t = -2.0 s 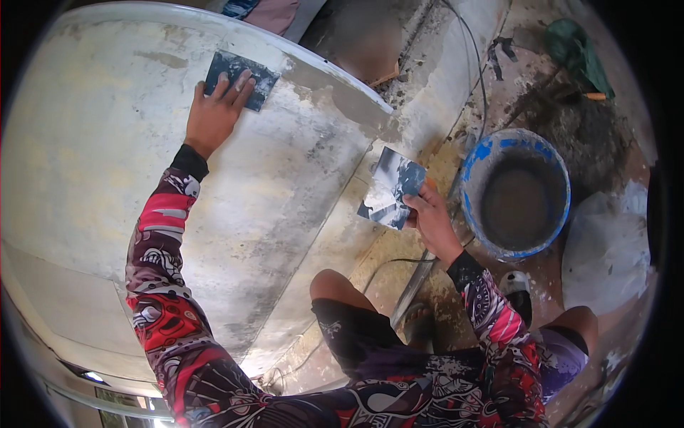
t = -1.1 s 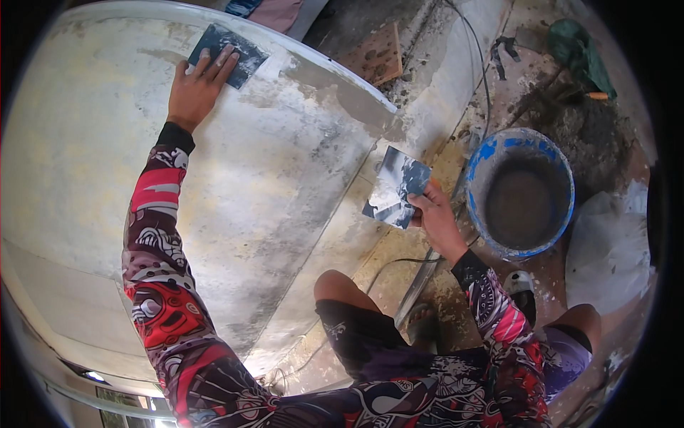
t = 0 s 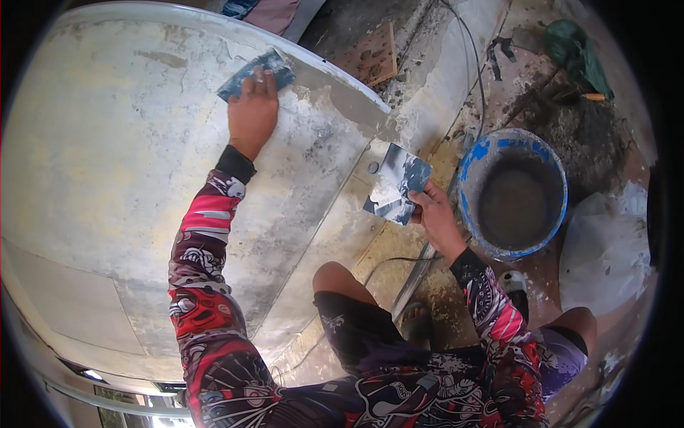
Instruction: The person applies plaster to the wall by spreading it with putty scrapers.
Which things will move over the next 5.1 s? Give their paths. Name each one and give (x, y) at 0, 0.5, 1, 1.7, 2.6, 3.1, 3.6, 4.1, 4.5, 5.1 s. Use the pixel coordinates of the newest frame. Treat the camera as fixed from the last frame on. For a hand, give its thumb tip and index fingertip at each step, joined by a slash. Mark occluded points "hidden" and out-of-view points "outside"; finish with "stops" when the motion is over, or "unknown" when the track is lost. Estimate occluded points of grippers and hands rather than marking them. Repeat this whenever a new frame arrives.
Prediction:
dark blue rectangular putty scraper: (256, 76) (246, 55) (235, 51) (228, 76) (207, 47) (191, 68) (212, 42) (234, 65) (230, 59) (224, 54)
left hand: (264, 96)/(265, 72) (232, 71)/(250, 50) (223, 66)/(240, 47) (212, 97)/(231, 73) (187, 67)/(209, 42) (177, 87)/(191, 60) (203, 57)/(206, 48) (238, 82)/(244, 62) (217, 73)/(235, 52) (209, 67)/(226, 48)

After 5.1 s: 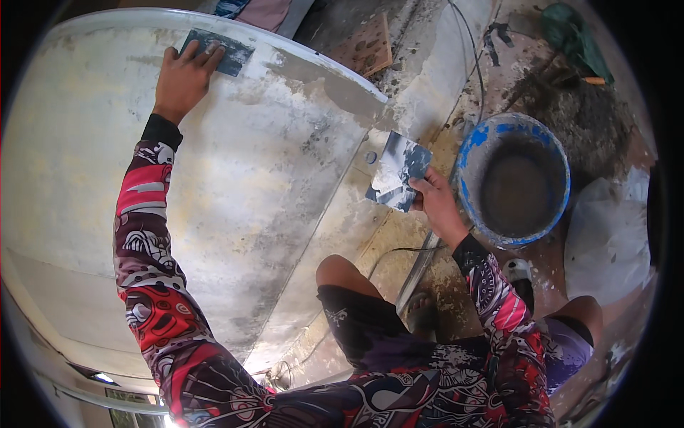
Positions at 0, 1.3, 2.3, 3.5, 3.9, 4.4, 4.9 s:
dark blue rectangular putty scraper: (217, 52) (259, 83) (365, 178) (334, 156) (358, 182) (361, 173) (393, 170)
plaster-covered rectangular putty scraper: (399, 171) (400, 170) (406, 149) (396, 160) (396, 155) (406, 148) (411, 145)
left hand: (203, 67)/(219, 47) (263, 101)/(262, 82) (358, 193)/(358, 190) (327, 179)/(327, 173) (354, 199)/(354, 174) (345, 205)/(353, 172) (368, 204)/(382, 179)
right hand: (412, 179)/(406, 173) (413, 178)/(406, 171) (426, 161)/(419, 153) (412, 171)/(404, 165) (415, 165)/(408, 156) (420, 156)/(412, 148) (422, 157)/(416, 149)

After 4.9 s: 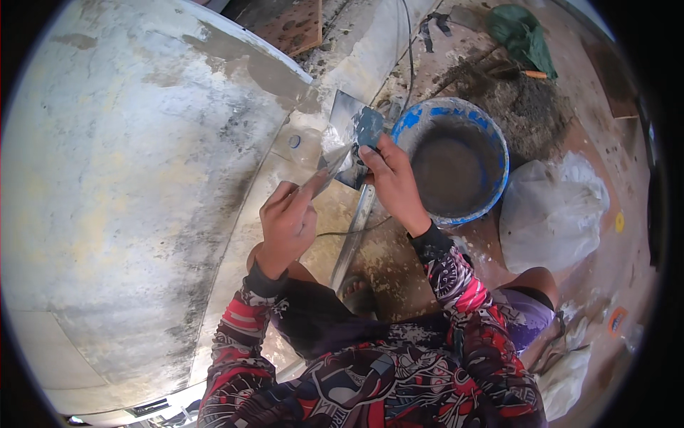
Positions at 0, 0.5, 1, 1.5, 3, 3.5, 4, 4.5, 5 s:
dark blue rectangular putty scraper: (332, 165) (282, 155) (182, 35) (179, 60) (167, 80) (143, 26) (170, 57) (214, 101) (261, 119)
plaster-covered rectangular putty scraper: (353, 137) (375, 138) (365, 134) (369, 131) (362, 135) (363, 137) (363, 137) (364, 137) (340, 140)
left hand: (304, 204)/(320, 175) (263, 161)/(276, 145) (169, 53)/(196, 30) (164, 82)/(188, 55) (161, 99)/(175, 74) (128, 49)/(134, 26) (175, 77)/(176, 51) (216, 115)/(222, 94) (257, 149)/(262, 146)
right hand: (365, 150)/(358, 142) (387, 138)/(382, 137) (378, 133)/(369, 130) (383, 136)/(374, 129) (377, 141)/(370, 130) (379, 142)/(370, 131) (377, 142)/(369, 133) (378, 144)/(370, 134) (364, 149)/(354, 133)

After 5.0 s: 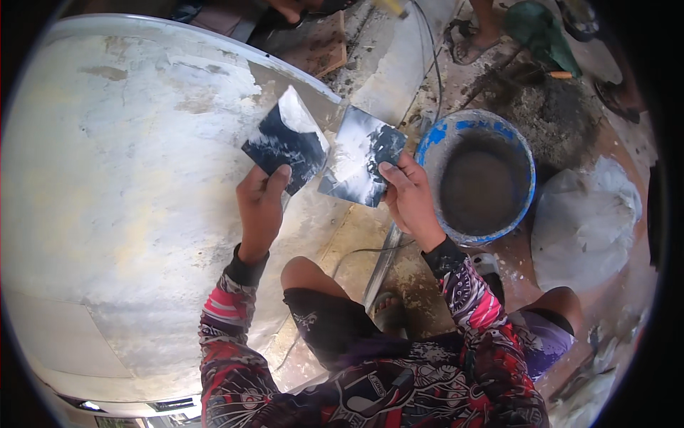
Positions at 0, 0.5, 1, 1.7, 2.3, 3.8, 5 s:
dark blue rectangular putty scraper: (286, 140) (322, 197) (285, 190) (214, 61) (216, 71) (225, 69) (181, 82)
plaster-covered rectangular putty scraper: (361, 156) (361, 155) (375, 155) (378, 154) (375, 154) (377, 151) (373, 156)
left hand: (284, 167)/(289, 164) (314, 217)/(317, 199) (273, 206)/(275, 189) (209, 76)/(226, 56) (209, 85)/(221, 67) (221, 81)/(231, 63) (170, 102)/(186, 75)
right hand: (384, 164)/(374, 149) (383, 161)/(373, 145) (397, 154)/(386, 138) (397, 156)/(386, 143) (393, 156)/(383, 148) (394, 154)/(383, 141) (389, 158)/(380, 144)

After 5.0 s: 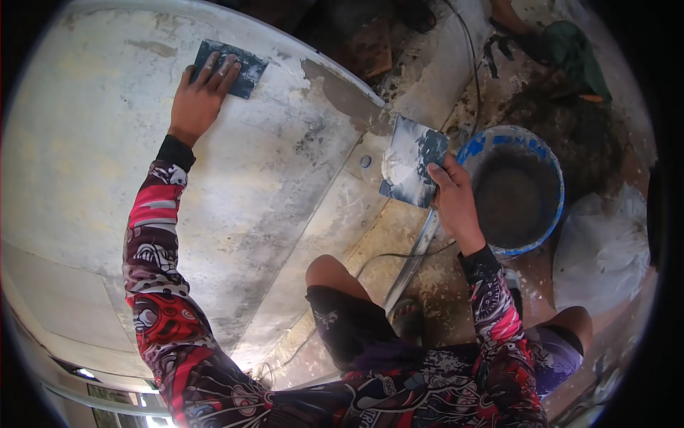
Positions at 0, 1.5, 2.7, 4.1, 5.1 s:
dark blue rectangular putty scraper: (229, 70) (235, 70) (317, 146) (357, 207) (189, 76)
plaster-covered rectangular putty scraper: (414, 162) (420, 164) (400, 162) (436, 159) (426, 159)
left hand: (216, 88)/(235, 63) (225, 93)/(230, 70) (317, 174)/(323, 170) (325, 214)/(349, 202) (180, 92)/(197, 63)
right hand: (430, 165)/(421, 151) (435, 167)/(427, 155) (424, 170)/(414, 155) (453, 163)/(447, 155) (444, 163)/(438, 148)

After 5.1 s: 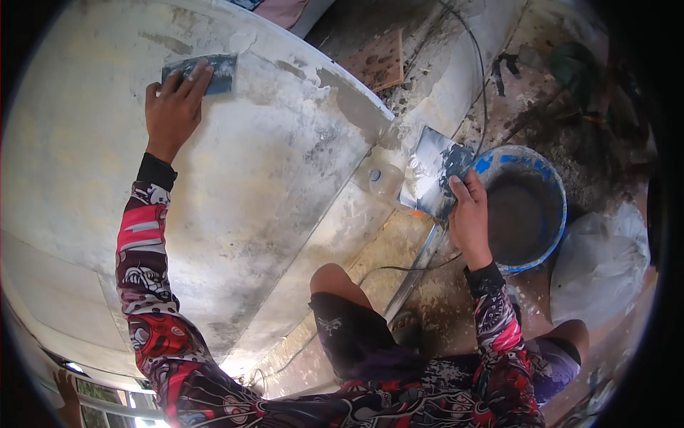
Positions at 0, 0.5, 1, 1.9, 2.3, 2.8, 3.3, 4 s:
dark blue rectangular putty scraper: (200, 76) (242, 50) (240, 92) (297, 98) (228, 37) (237, 36) (222, 65) (245, 31)
left hand: (190, 92)/(209, 63) (232, 64)/(248, 40) (232, 108)/(255, 85) (293, 112)/(301, 90) (204, 53)/(239, 25) (216, 46)/(247, 29) (205, 83)/(231, 56) (225, 38)/(254, 20)

